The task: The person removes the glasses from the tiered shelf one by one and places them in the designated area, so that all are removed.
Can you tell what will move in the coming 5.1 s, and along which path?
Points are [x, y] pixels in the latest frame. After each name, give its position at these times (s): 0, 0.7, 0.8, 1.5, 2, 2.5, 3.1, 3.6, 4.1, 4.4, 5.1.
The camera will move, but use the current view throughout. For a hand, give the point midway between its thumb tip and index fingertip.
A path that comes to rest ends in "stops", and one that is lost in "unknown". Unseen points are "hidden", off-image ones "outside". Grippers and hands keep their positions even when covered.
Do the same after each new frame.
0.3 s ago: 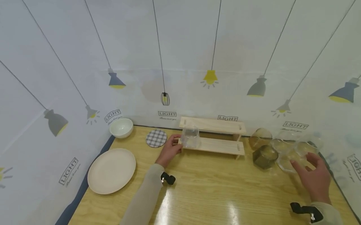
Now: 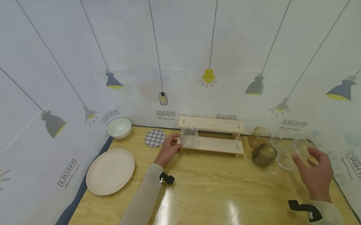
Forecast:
clear faceted glass: [190, 136] [190, 136] [190, 136] [190, 136] [190, 136] [189, 136] [192, 137] [201, 142] [218, 146] [235, 147] [275, 152]
right hand: [295, 148] [266, 140] [259, 139] [216, 137] [197, 136] [190, 135] [193, 137] [201, 141] [217, 144] [232, 146] [272, 151]

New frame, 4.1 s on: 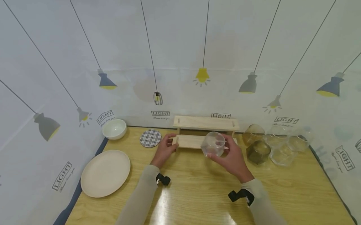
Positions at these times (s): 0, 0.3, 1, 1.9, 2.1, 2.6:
clear faceted glass: [213, 144] [230, 145] [269, 149] [313, 147] [319, 146] [320, 155]
right hand: [212, 143] [227, 144] [266, 148] [307, 143] [313, 144] [311, 152]

